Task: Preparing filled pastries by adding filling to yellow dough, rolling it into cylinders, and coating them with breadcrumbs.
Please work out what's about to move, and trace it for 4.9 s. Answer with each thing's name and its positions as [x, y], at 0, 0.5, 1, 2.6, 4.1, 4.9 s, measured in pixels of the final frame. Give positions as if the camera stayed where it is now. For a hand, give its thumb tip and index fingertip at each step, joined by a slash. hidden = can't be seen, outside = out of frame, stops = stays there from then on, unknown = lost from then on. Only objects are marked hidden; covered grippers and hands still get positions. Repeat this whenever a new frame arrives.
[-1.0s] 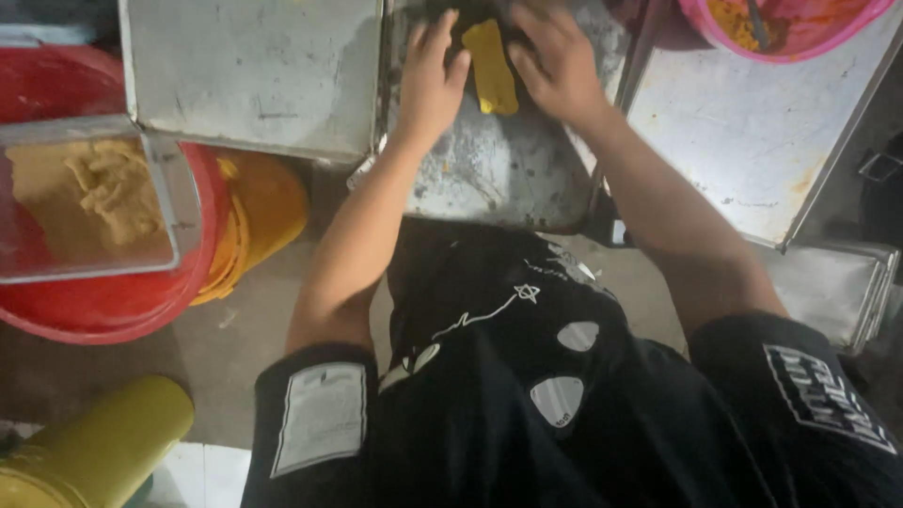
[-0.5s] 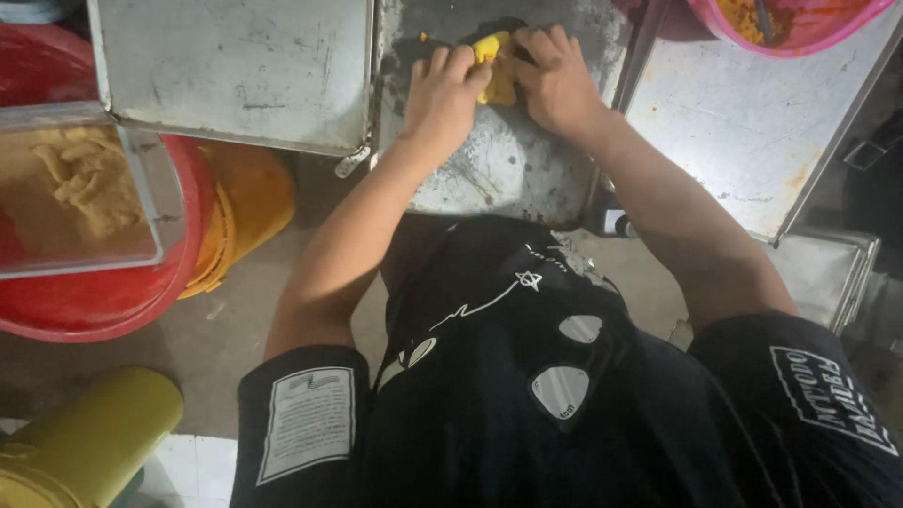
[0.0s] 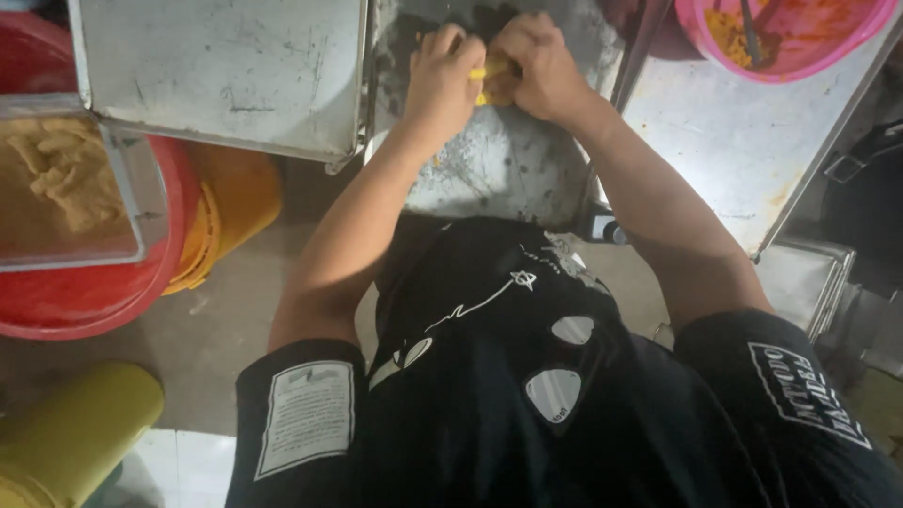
left hand: [477, 81]/[475, 62] [483, 103]/[482, 71] [481, 104]/[492, 81] unknown
right hand: [499, 84]/[494, 59] [501, 113]/[497, 82] [526, 76]/[532, 34] [550, 83]/[548, 60] [521, 130]/[532, 102] [515, 138]/[523, 123]

